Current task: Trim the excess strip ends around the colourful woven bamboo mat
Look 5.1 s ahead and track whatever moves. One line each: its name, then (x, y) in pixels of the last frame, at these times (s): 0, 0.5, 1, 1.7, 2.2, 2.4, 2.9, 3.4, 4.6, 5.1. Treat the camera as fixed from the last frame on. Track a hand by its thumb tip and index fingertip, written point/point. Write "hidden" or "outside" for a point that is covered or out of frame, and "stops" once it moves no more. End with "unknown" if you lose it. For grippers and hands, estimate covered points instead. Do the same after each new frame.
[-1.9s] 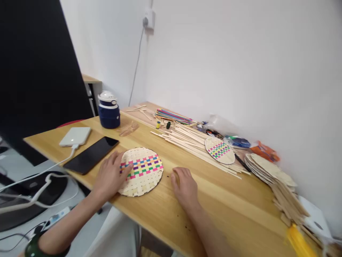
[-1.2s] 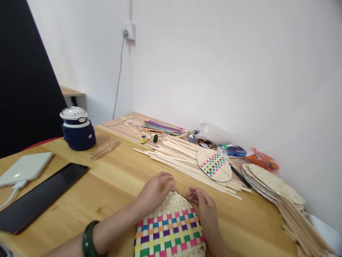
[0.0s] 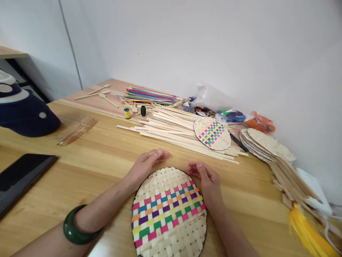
round woven bamboo mat with colourful stripes: (169, 212) (169, 213) (169, 215) (167, 218) (165, 221) stops
left hand: (162, 149)/(170, 155) (165, 158)/(167, 156) (167, 165)/(164, 163) (160, 152)/(164, 157) (162, 155)/(165, 160) (164, 157)/(165, 163) (164, 158)/(165, 167) (165, 160)/(165, 167) (163, 162)/(163, 167) unknown
right hand: (196, 161)/(189, 165) (196, 164)/(190, 164) (189, 169)/(184, 170) (189, 169)/(186, 176) (192, 167)/(189, 163) (196, 166)/(196, 157) (199, 165)/(195, 162) (195, 166)/(192, 161) outside outside/(263, 249)

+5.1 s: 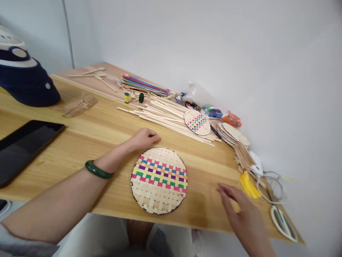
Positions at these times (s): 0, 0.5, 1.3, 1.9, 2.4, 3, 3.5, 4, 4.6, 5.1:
round woven bamboo mat with colourful stripes: (159, 178) (159, 178) (158, 181) (157, 185) (160, 181) (160, 179) (156, 185) (157, 183) (157, 183) (158, 181)
right hand: (225, 195)/(222, 188) (177, 153)/(175, 154) (172, 159)/(173, 153) (172, 161)/(174, 157) (174, 153)/(176, 155) (174, 153)/(177, 162) (170, 156)/(177, 165) (171, 156)/(171, 163) stops

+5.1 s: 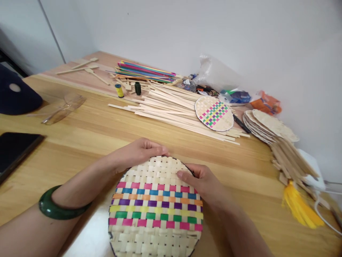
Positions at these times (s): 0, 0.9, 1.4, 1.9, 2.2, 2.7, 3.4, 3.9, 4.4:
round woven bamboo mat with colourful stripes: (156, 207) (174, 183) (173, 182) (174, 184) (175, 177) (165, 190) (162, 216) stops
left hand: (171, 150)/(169, 162) (161, 143)/(162, 149) (160, 143)/(159, 147) (159, 145)/(157, 149) (159, 133)/(158, 142) (164, 150)/(163, 153) (175, 178)/(168, 182) (176, 177)/(169, 184) (175, 169)/(170, 172)
right hand: (175, 172)/(175, 181) (190, 157)/(188, 159) (191, 157)/(188, 157) (191, 157)/(188, 157) (194, 154)/(191, 154) (203, 149)/(191, 152) (182, 167)/(182, 174) (181, 168)/(183, 176) (179, 170)/(179, 179)

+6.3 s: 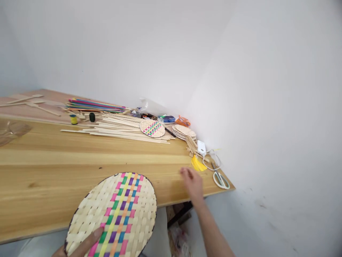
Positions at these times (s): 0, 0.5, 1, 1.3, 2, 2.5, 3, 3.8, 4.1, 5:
round woven bamboo mat with colourful stripes: hidden (112, 237) (94, 252) (83, 253) (61, 239) (54, 237) (47, 238) (57, 239) (46, 231) (62, 227)
white-handled scissors: (220, 178) (219, 179) (226, 197) (176, 207) (142, 235) (124, 252) (123, 251) (121, 254) (129, 240) (131, 228)
right hand: (184, 170)/(181, 172) (217, 180)/(222, 183) (219, 199)/(217, 195) (175, 222)/(169, 205) (126, 250)/(126, 235) outside outside outside (110, 254)/(111, 242) (104, 240)/(114, 226)

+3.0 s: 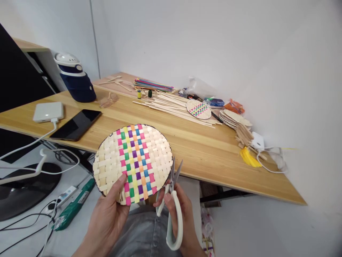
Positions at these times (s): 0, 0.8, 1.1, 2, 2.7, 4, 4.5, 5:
round woven bamboo mat with colourful stripes: (133, 163) (137, 166) (133, 159) (140, 160) (151, 182) (138, 167) stops
white-handled scissors: (173, 194) (172, 195) (175, 191) (173, 183) (193, 182) (178, 194) (178, 194) (180, 192)
left hand: (127, 176)/(119, 161) (131, 177)/(123, 162) (127, 172)/(121, 159) (134, 174)/(126, 162) (139, 186)/(142, 179) (137, 179)/(128, 167) stops
right hand: (166, 192)/(161, 192) (166, 192)/(160, 192) (169, 189)/(166, 183) (165, 179)/(169, 174) (184, 180)/(183, 171) (171, 191)/(166, 191) (171, 189)/(166, 193) (174, 190)/(169, 188)

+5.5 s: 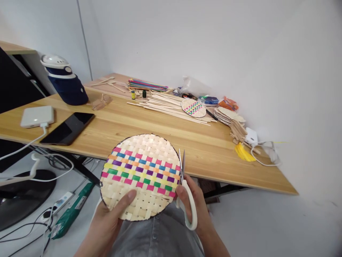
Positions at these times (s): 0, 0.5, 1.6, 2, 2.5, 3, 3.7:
round woven bamboo mat with colourful stripes: (141, 175) (145, 180) (155, 199) (160, 202) (162, 200) (157, 205) (155, 214)
white-handled scissors: (183, 186) (188, 187) (201, 181) (204, 171) (202, 174) (203, 178) (198, 175)
left hand: (136, 187)/(128, 176) (137, 190)/(132, 182) (141, 207)/(141, 198) (149, 207)/(149, 202) (146, 201)/(155, 197) (141, 181)/(142, 191) (145, 183)/(139, 194)
right hand: (176, 185)/(169, 177) (181, 186)/(174, 179) (194, 188)/(187, 182) (197, 171)/(191, 166) (193, 174)/(190, 168) (193, 178)/(191, 171) (195, 190)/(189, 183)

